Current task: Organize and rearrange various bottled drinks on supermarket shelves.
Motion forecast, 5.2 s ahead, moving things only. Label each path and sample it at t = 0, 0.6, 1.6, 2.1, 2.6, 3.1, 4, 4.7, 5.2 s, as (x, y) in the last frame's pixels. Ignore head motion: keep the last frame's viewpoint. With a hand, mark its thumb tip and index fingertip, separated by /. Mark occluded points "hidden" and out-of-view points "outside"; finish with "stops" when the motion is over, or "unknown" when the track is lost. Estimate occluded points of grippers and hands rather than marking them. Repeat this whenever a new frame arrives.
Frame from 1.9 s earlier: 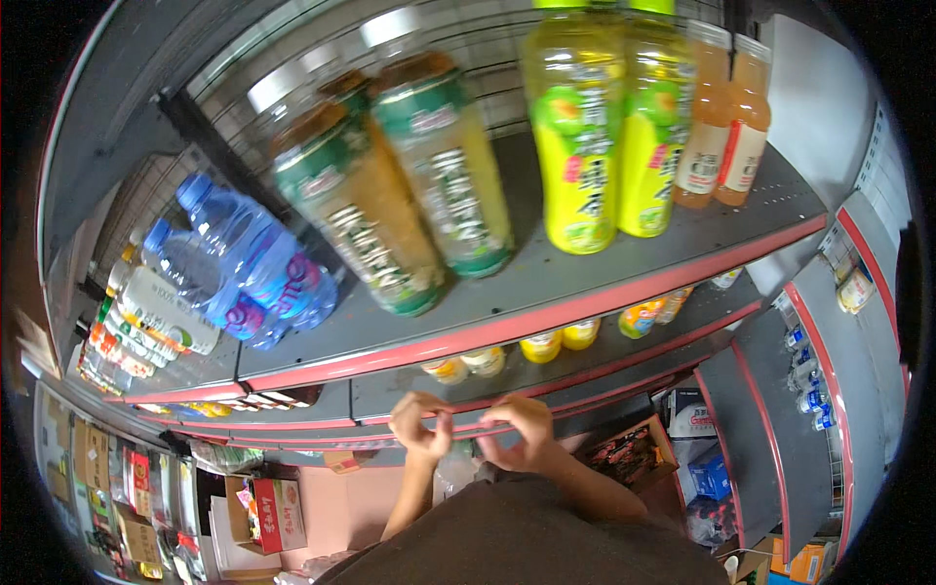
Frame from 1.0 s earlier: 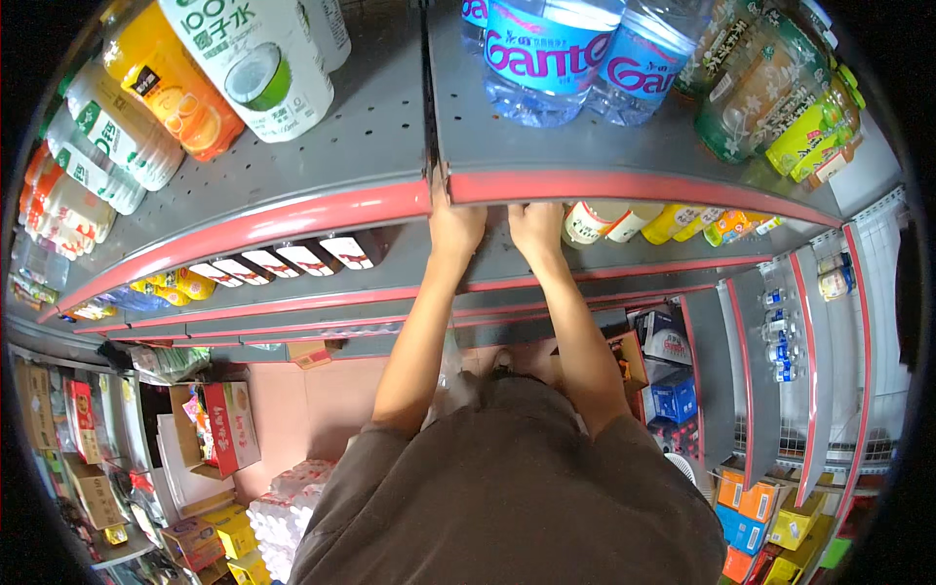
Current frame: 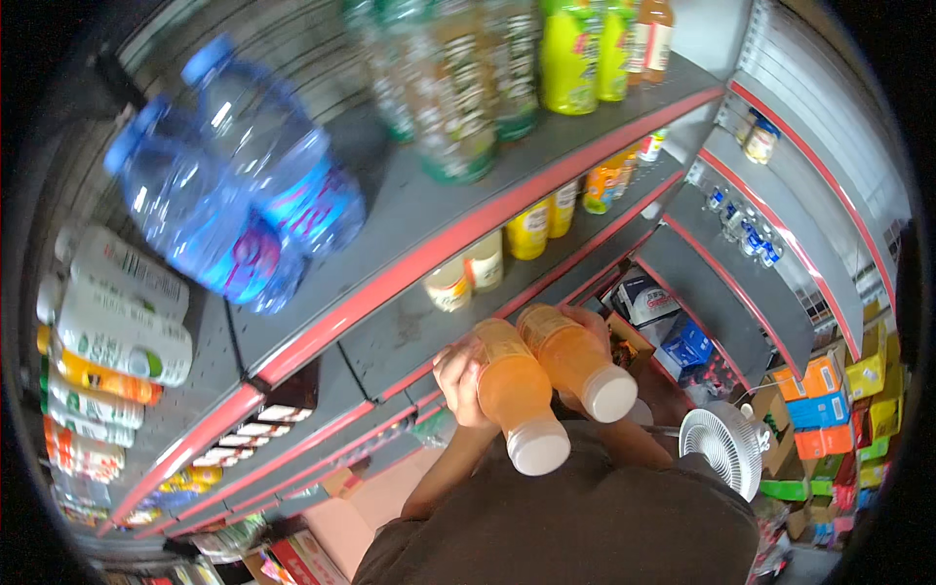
orange C100 drink bottle: (513, 389) (675, 131) (617, 50) (608, 45) (600, 36) (615, 31) (649, 38) stops
orange C100 drink bottle: (570, 358) (753, 130) (654, 44) (646, 39) (637, 33) (649, 27) hidden hidden hidden
blue Ganten water bottle: (205, 219) (205, 219) (205, 219) (205, 219) (205, 219) (205, 219) (205, 219) (226, 198) (264, 455)
blue Ganten water bottle: (278, 154) (278, 154) (278, 154) (278, 154) (278, 154) (278, 154) (278, 154) (294, 133) (363, 351)
left hand: (504, 367)/(475, 360) (694, 159)/(665, 86) (652, 110)/(650, 68) (646, 100)/(646, 66) (642, 94)/(638, 56) (661, 108)/(655, 72) (401, 245)/(344, 205) (293, 224)/(174, 216) (357, 418)/(200, 445)
right hand: (542, 351)/(566, 308) (692, 146)/(726, 121) (654, 101)/(686, 72) (648, 95)/(674, 66) (639, 80)/(659, 59) (658, 93)/(673, 70) (422, 217)/(411, 178) (324, 214)/(344, 91) (357, 400)/(432, 271)

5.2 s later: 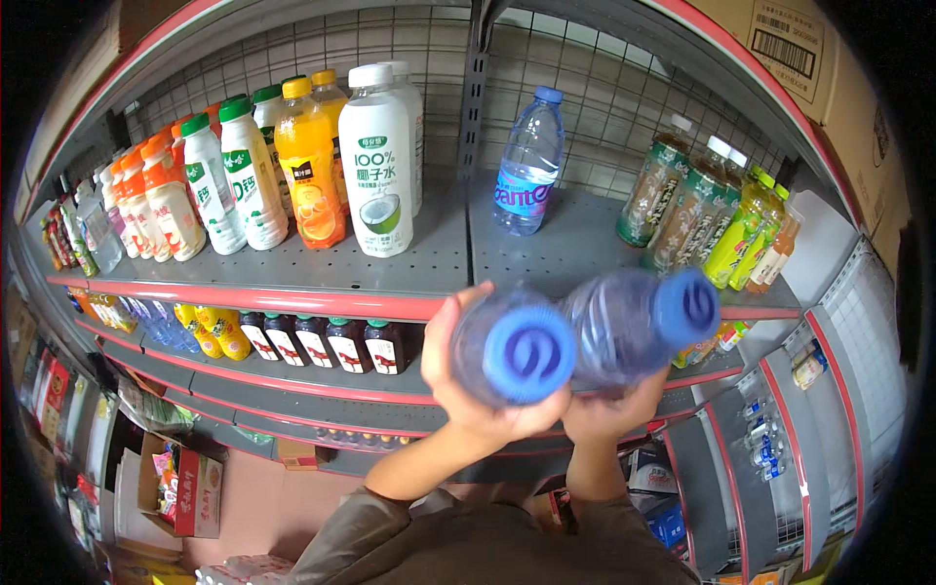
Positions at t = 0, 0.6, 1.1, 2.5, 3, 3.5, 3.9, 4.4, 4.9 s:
blue Ganten water bottle: (505, 348) (478, 374) (483, 351) (484, 333) (482, 325) (485, 322) (502, 329) stops
blue Ganten water bottle: (629, 325) (531, 374) (529, 355) (529, 341) (526, 342) (530, 341) stops
left hand: (565, 371)/(435, 305) (503, 392)/(451, 346) (495, 376)/(461, 328) (486, 370)/(457, 340) (486, 348)/(461, 323) (483, 346)/(462, 323) (485, 387)/(478, 372) (505, 340)/(496, 318) (516, 223)/(499, 171)
right hand: (535, 370)/(649, 317) (492, 399)/(553, 361) (497, 380)/(549, 342) (504, 375)/(543, 350) (498, 372)/(541, 346) (503, 375)/(542, 348) (522, 416)/(546, 397) (521, 384)/(553, 360) (528, 225)/(545, 176)

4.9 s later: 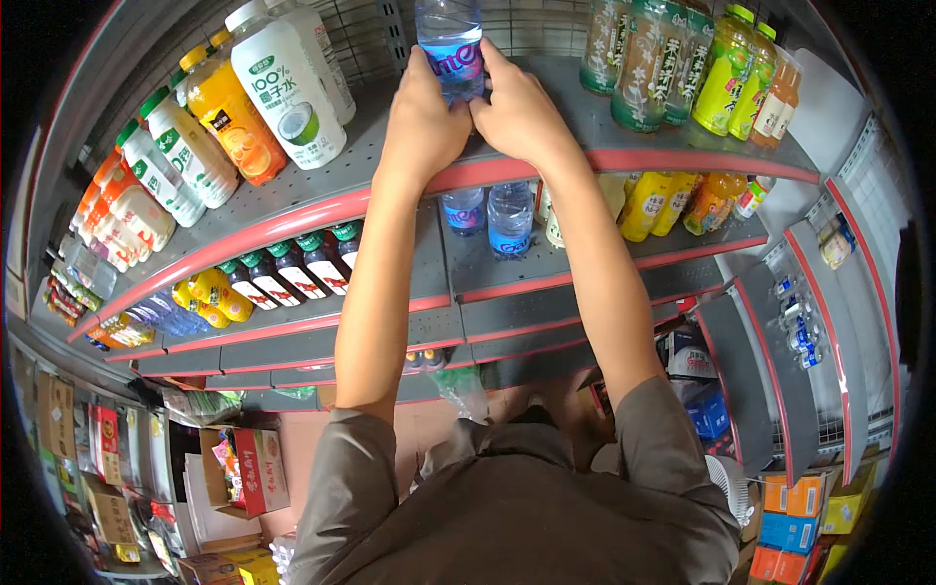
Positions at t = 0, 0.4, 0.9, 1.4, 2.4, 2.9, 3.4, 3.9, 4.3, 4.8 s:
blue Ganten water bottle: (450, 44) (455, 78) (451, 281) (465, 245) (464, 233) (464, 237) (465, 233) stops
left hand: (458, 98)/(426, 53) (461, 125)/(418, 75) (453, 312)/(420, 277) (464, 290)/(439, 248) (469, 265)/(443, 234) (493, 272)/(439, 209) (480, 249)/(460, 213) (484, 246)/(457, 205) (488, 257)/(444, 215) (541, 299)/(526, 267)
right hand: (473, 97)/(481, 45) (455, 119)/(498, 64) (463, 313)/(500, 253) (465, 284)/(494, 244) (463, 276)/(487, 242) (505, 262)/(539, 232) (502, 261)/(540, 222) (506, 258)/(546, 221) (508, 269)/(542, 230) (571, 284)/(587, 262)

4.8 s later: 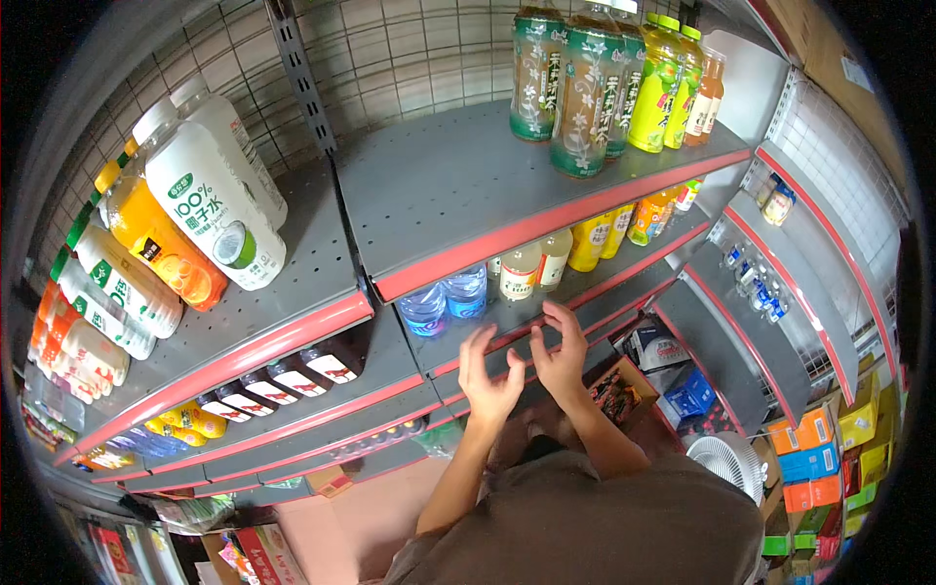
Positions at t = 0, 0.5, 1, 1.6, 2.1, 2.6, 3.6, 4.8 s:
pale lemon C100 bottle: (519, 272) (518, 273) (518, 273) (516, 356) (381, 133) (385, 144) (377, 127) (367, 109)
pale lemon C100 bottle: (553, 259) (550, 262) (552, 258) (626, 281) (464, 118) (462, 120) (452, 103) (432, 92)
left hand: (510, 353)/(489, 327) (529, 299)/(485, 277) (525, 300)/(493, 278) (530, 353)/(453, 303) (418, 191)/(363, 148) (422, 199)/(357, 160) (447, 261)/(408, 199) (440, 227)/(399, 178)
right hand: (534, 329)/(546, 304) (542, 286)/(559, 246) (539, 294)/(554, 254) (562, 334)/(605, 252) (460, 185)/(478, 110) (468, 197)/(501, 122) (438, 278)/(465, 181) (422, 240)/(454, 155)

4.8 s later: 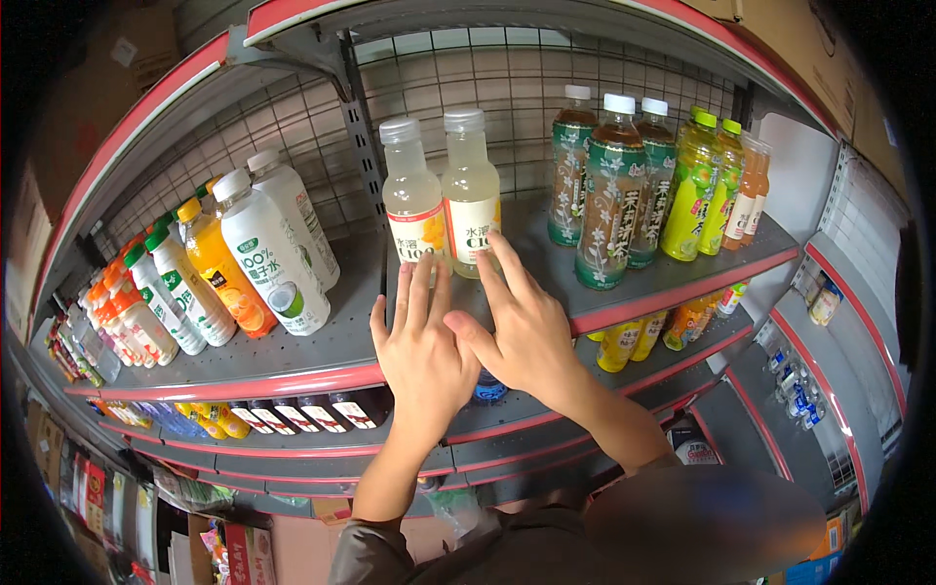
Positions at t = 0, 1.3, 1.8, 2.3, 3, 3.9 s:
pale lemon C100 bottle: (414, 202) (396, 129) stops
pale lemon C100 bottle: hidden (528, 351) (522, 334) (552, 400) (424, 309) (424, 241)
pale lemon C100 bottle: hidden (553, 343) (549, 330) (587, 398) (534, 278) (495, 224)
left hand: (466, 315)/(437, 266) (537, 365)/(506, 338) (527, 345)/(500, 329) (552, 442)/(515, 414) (476, 364)/(393, 331) (458, 303)/(390, 265)
right hand: (444, 325)/(488, 251) (549, 348)/(566, 312) (541, 351)/(561, 320) (573, 441)/(591, 402) (506, 367)/(565, 287) (483, 300)/(536, 232)

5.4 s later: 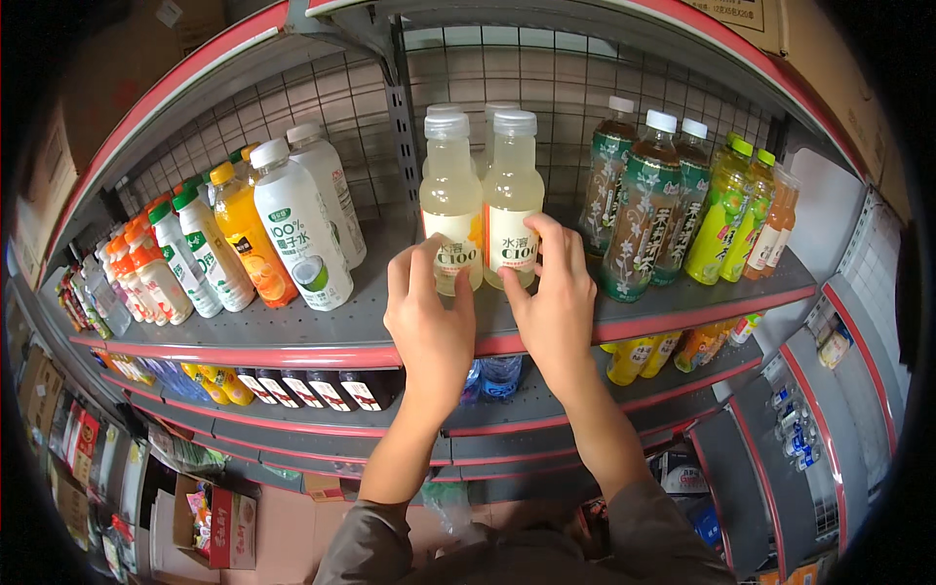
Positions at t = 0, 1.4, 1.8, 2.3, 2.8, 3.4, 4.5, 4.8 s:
pale lemon C100 bottle: hidden hidden hidden hidden hidden hidden (549, 389) (535, 452)
pale lemon C100 bottle: hidden hidden hidden hidden hidden hidden (597, 391) (610, 451)
left hand: (458, 273)/(436, 240) (480, 294)/(460, 258) (486, 296)/(463, 260) (484, 287)/(463, 256) (516, 424)/(511, 419) (555, 342)/(527, 316) (557, 423)/(537, 395) (541, 471)/(506, 432)
right hand: (509, 271)/(530, 222) (498, 277)/(513, 244) (500, 279)/(514, 248) (497, 271)/(513, 247) (568, 434)/(573, 418) (558, 344)/(575, 320) (572, 426)/(608, 393) (563, 479)/(600, 439)

